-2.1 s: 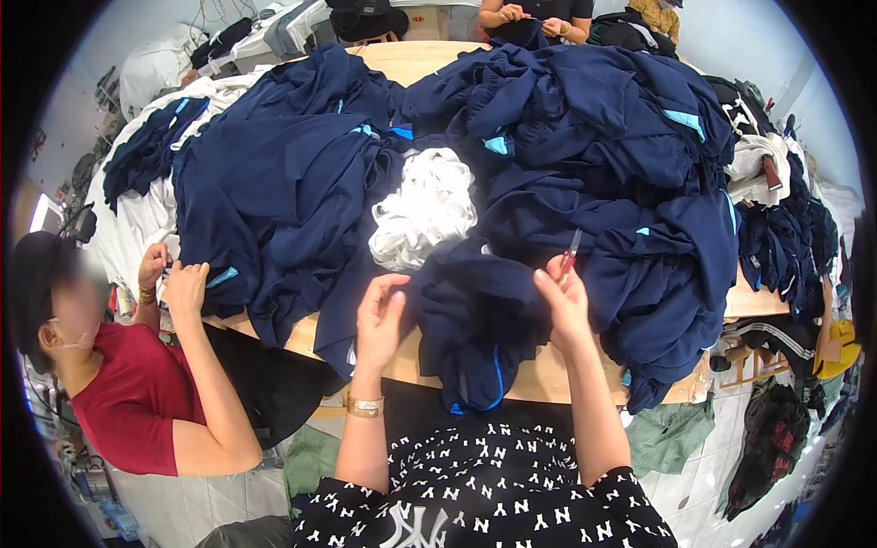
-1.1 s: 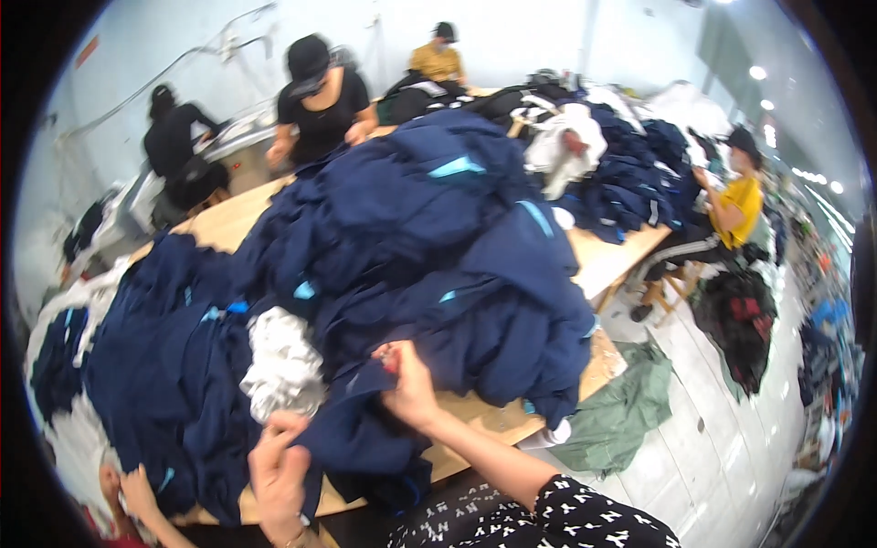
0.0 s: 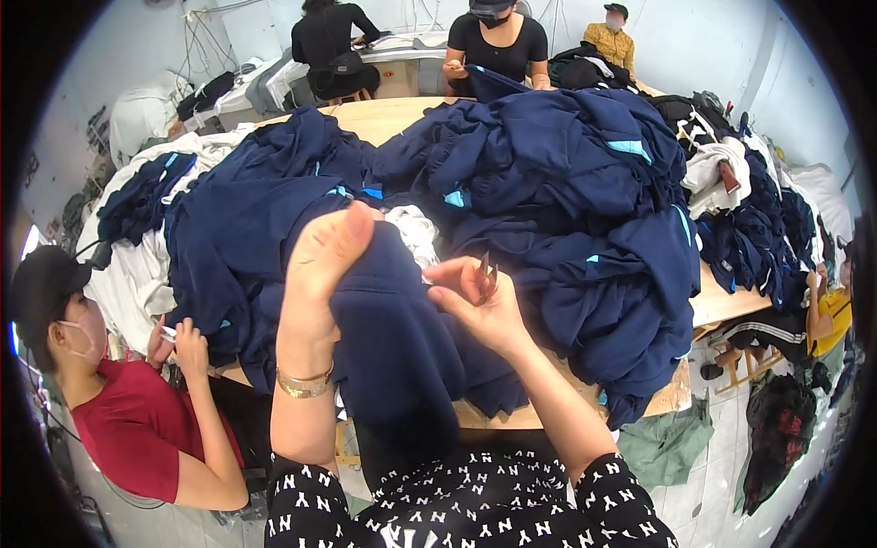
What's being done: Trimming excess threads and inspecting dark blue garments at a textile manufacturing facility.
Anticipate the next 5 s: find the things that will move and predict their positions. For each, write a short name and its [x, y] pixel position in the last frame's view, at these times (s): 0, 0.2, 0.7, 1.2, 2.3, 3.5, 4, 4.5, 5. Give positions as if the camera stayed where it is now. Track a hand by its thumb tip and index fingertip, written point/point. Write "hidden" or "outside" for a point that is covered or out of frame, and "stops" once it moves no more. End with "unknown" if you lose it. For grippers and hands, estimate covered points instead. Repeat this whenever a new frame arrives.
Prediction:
navy shorts with blue trim: [391, 342] [371, 343] [435, 317] [430, 309] [444, 375] [416, 361] stops
red thread snips: [485, 277] [458, 305] [622, 191] [613, 219] [577, 381] [543, 354] [521, 367] [508, 369] [507, 369]
left hand: [340, 211]/[379, 232] [274, 186]/[327, 205] [299, 202]/[285, 242] [285, 200]/[269, 232] [478, 397]/[499, 413] [466, 350]/[483, 347] [463, 338]/[490, 340] [467, 340]/[477, 356] [470, 344]/[478, 365]
right hand: [433, 297]/[477, 299] [426, 325]/[461, 320] [575, 217]/[612, 225] [589, 204]/[611, 225] [574, 378]/[582, 396] [515, 349]/[510, 362] [511, 377]/[520, 375] [495, 377]/[521, 374] [495, 380]/[524, 375]

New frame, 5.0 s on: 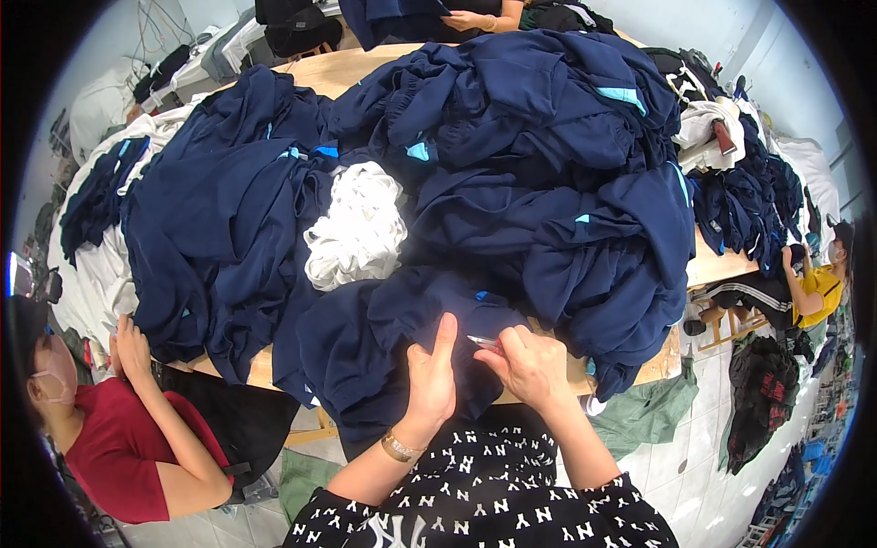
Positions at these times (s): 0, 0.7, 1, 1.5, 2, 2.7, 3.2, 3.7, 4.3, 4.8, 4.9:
navy shorts with blue trim: [384, 342] [388, 342] [399, 336] [401, 350] [434, 350] [395, 352] [387, 345] [376, 345] [377, 346] [385, 351] [388, 353]
red thread snips: [489, 344] [489, 339] [531, 319] [517, 336] [529, 367] [505, 397] [508, 307] [484, 303] [509, 301] [493, 319] [499, 324]
left hand: [447, 319]/[457, 342] [447, 321]/[453, 364] [401, 345]/[401, 348] [381, 353]/[359, 364] [421, 301]/[422, 295] [472, 315]/[464, 304] [399, 342]/[417, 319] [424, 335]/[405, 337] [411, 343]/[403, 340] [467, 378]/[449, 367] [465, 375]/[454, 355]
right hand: [477, 356]/[509, 350] [473, 350]/[505, 345] [521, 324]/[529, 333] [499, 343]/[522, 338] [513, 359]/[525, 367] [491, 384]/[509, 386] [468, 329]/[485, 309] [454, 320]/[468, 313] [484, 306]/[494, 312] [473, 340]/[503, 326] [487, 346]/[504, 332]

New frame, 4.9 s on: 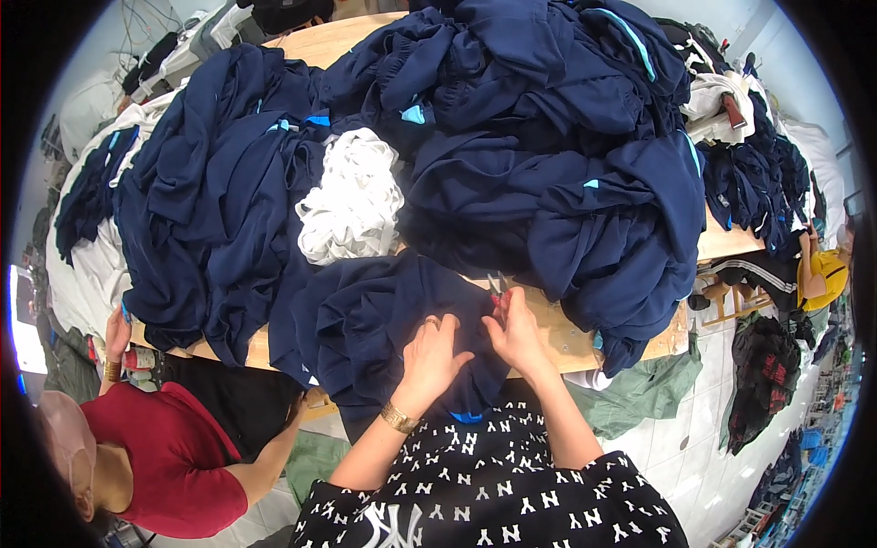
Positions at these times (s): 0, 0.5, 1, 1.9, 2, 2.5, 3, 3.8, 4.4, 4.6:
red thread snips: [499, 295] [526, 340] [509, 394] [483, 332] [483, 332] [484, 327] [478, 329] [478, 337] [542, 279] [530, 290]
left hand: [464, 349]/[452, 329] [441, 340]/[436, 339] [439, 302]/[459, 308] [422, 312]/[447, 312] [422, 312]/[447, 312] [421, 313]/[444, 323] [420, 314]/[444, 320] [429, 318]/[461, 320] [443, 301]/[450, 302] [411, 279]/[436, 287]
right hand: [487, 318]/[504, 303] [507, 331]/[527, 334] [491, 382]/[503, 382] [470, 345]/[494, 339] [470, 344]/[494, 339] [471, 340]/[497, 340] [468, 343]/[492, 338] [462, 333]/[488, 324] [501, 298]/[522, 297] [500, 292]/[518, 295]

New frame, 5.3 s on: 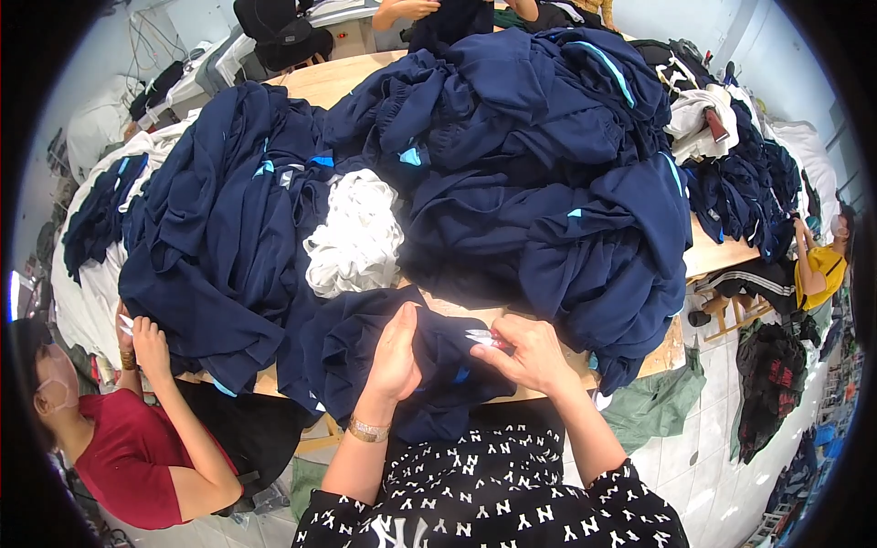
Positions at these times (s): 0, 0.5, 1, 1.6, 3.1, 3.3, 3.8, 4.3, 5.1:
red thread snips: [488, 338] [495, 331] [485, 349] [488, 341] [482, 335] [483, 335] [482, 340] [479, 341] [561, 328]
left hand: [408, 305]/[434, 311] [405, 303]/[429, 309] [440, 322]/[444, 316] [432, 317]/[443, 312] [431, 315]/[449, 314] [432, 317]/[450, 316] [434, 318]/[433, 309] [441, 321]/[435, 319] [444, 343]/[443, 336]
right hand: [473, 354]/[500, 341] [478, 344]/[505, 333] [473, 332]/[471, 321] [472, 354]/[500, 342] [469, 349]/[500, 339] [470, 348]/[501, 338] [470, 354]/[499, 341] [469, 354]/[498, 343] [542, 320]/[555, 316]

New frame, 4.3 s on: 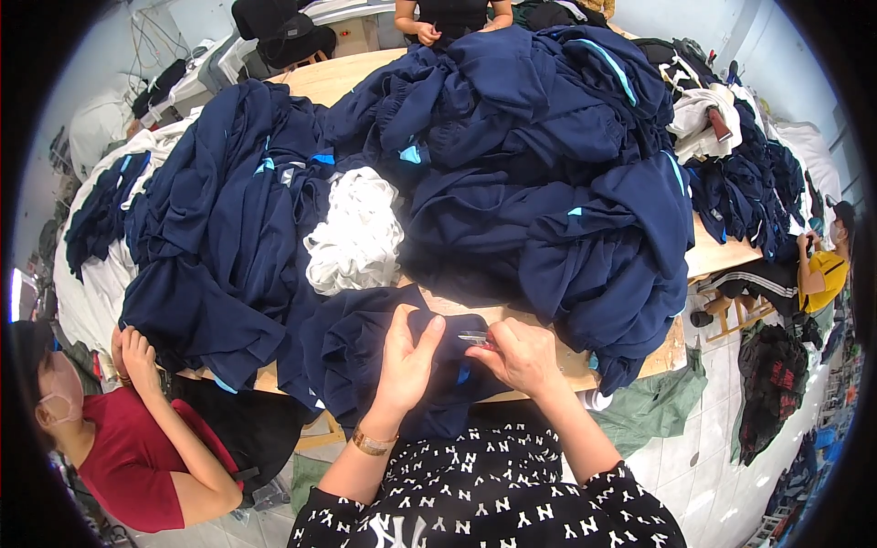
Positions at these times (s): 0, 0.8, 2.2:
red thread snips: [478, 340] [561, 328] [474, 319]
left hand: [440, 319]/[434, 318] [443, 342]/[442, 335] [335, 310]/[372, 289]
right hand: [468, 353]/[497, 341] [542, 319]/[554, 316] [442, 344]/[462, 322]

